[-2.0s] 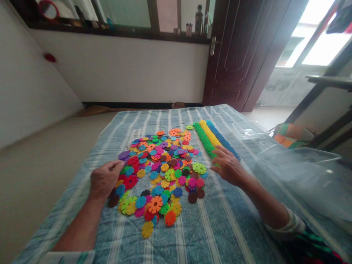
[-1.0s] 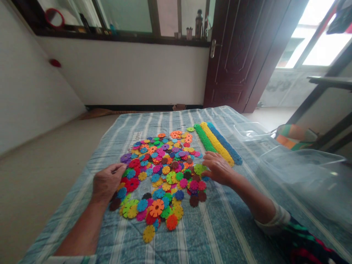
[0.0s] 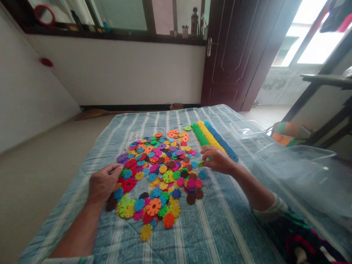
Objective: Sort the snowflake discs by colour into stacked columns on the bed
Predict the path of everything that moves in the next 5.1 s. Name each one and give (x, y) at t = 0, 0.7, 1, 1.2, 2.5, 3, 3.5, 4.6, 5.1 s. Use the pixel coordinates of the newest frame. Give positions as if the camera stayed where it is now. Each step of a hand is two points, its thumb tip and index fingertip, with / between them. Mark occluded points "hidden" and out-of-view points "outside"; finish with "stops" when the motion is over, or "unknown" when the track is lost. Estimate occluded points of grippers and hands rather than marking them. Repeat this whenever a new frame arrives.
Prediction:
lime green snowflake disc: (201, 164) (219, 167) (219, 166) (219, 167) (220, 170) stops
lime green snowflake disc: (127, 208) (127, 208) (127, 208) (127, 208) (131, 209) (143, 189) (167, 178) (185, 177) (185, 177)
left hand: (121, 167)/(121, 167) (122, 167)/(122, 167) (122, 167)/(122, 167) (122, 167)/(122, 167) (124, 170)/(128, 170) (124, 170)/(129, 170) (122, 170)/(126, 170) (166, 183)/(162, 187) (167, 182)/(168, 179)
right hand: (203, 164)/(204, 165) (221, 165)/(220, 163) (223, 165)/(222, 162) (223, 164)/(223, 163) (128, 216)/(130, 210) (140, 195)/(133, 197) (159, 172)/(157, 173) (182, 171)/(180, 175) (184, 169)/(181, 170)

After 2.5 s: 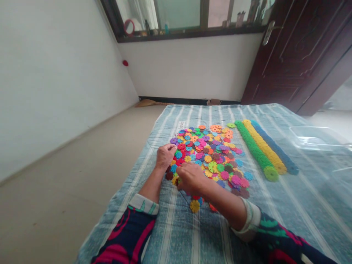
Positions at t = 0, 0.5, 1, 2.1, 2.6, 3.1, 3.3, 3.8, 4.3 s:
lime green snowflake disc: (178, 178) (187, 167) (208, 164) (228, 167) (227, 167) (226, 166) (225, 166) (226, 166) (225, 163)
lime green snowflake disc: (213, 167) hidden hidden (213, 166) (216, 167) (216, 169) (216, 168) (218, 169) (223, 164)
left hand: (176, 147)/(178, 148) (176, 147)/(178, 148) (175, 146)/(176, 148) (210, 167)/(206, 170) (210, 167)/(211, 165) (212, 168)/(214, 169) (212, 168)/(215, 168) (215, 171)/(215, 170) (227, 162)/(220, 163)
right hand: (180, 182)/(180, 178) (187, 170)/(182, 169) (205, 156)/(203, 156) (228, 160)/(226, 163) (230, 159)/(226, 160) (229, 158)/(226, 159) stops

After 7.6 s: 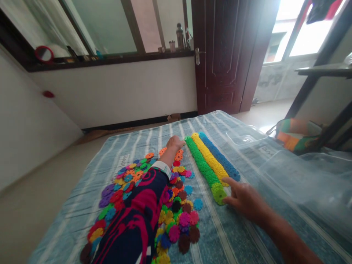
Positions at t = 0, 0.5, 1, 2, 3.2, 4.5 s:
lime green snowflake disc: (182, 143) (182, 143) (184, 153) (227, 199) (219, 193) (221, 212)
left hand: (184, 144)/(181, 144) (183, 147)/(180, 145) (184, 157)/(184, 154) (220, 203)/(225, 200) (218, 204)/(217, 192) (108, 214)/(110, 217)
right hand: (227, 199)/(220, 184) (225, 199)/(217, 186) (226, 199)/(218, 189) (239, 207)/(222, 193) (229, 202)/(221, 193) unknown

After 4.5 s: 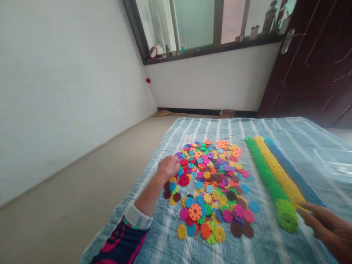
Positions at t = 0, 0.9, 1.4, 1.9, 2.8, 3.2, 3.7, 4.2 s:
left hand: (179, 164)/(179, 168) (177, 167)/(174, 170) (183, 172)/(183, 167) (183, 170)/(183, 168) (180, 179)/(178, 177) (180, 179)/(177, 178) (171, 163)/(171, 166) (178, 162)/(174, 164)

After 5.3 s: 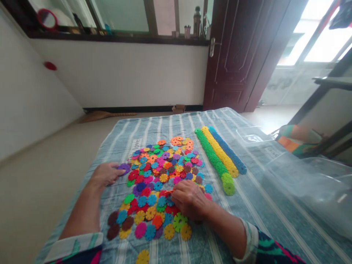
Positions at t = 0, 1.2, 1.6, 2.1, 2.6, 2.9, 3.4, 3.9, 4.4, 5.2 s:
purple snowflake disc: (124, 169) (124, 170) (140, 171) (174, 181) (176, 181) (177, 181) (178, 180) (177, 178) (174, 181) (175, 177)
left hand: (126, 170)/(123, 168) (126, 170)/(123, 169) (140, 171)/(140, 168) (174, 181)/(173, 178) (176, 182)/(175, 180) (177, 183)/(177, 182) (177, 184)/(180, 183) (179, 182)/(181, 181) (176, 181)/(178, 180) (177, 179)/(177, 177)
right hand: (174, 197)/(179, 204) (174, 201)/(177, 210) (173, 200)/(176, 208) (181, 184)/(178, 177) (184, 181)/(181, 180) (183, 183)/(181, 183) (184, 182)/(181, 181) (180, 182)/(179, 182) (187, 175)/(183, 176) (184, 182)/(186, 178)

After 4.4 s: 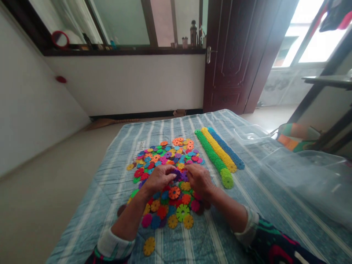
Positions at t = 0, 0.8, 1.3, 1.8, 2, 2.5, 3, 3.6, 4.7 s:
purple snowflake disc: (175, 175) (176, 173) (177, 175) (176, 175) (175, 174) (182, 174) (183, 172) (183, 170) (219, 157)
left hand: (177, 176)/(179, 176) (178, 174)/(178, 173) (177, 176)/(179, 175) (176, 177)/(179, 176) (176, 176)/(178, 175) (183, 177)/(185, 175) (183, 174)/(187, 171) (184, 171)/(180, 170) (185, 169)/(184, 170)
right hand: (188, 171)/(184, 172) (185, 178)/(187, 174) (186, 179)/(186, 173) (187, 180)/(186, 178) (186, 177)/(187, 179) (184, 172)/(185, 175) (185, 172)/(185, 171) (186, 172)/(185, 169) (221, 158)/(217, 158)

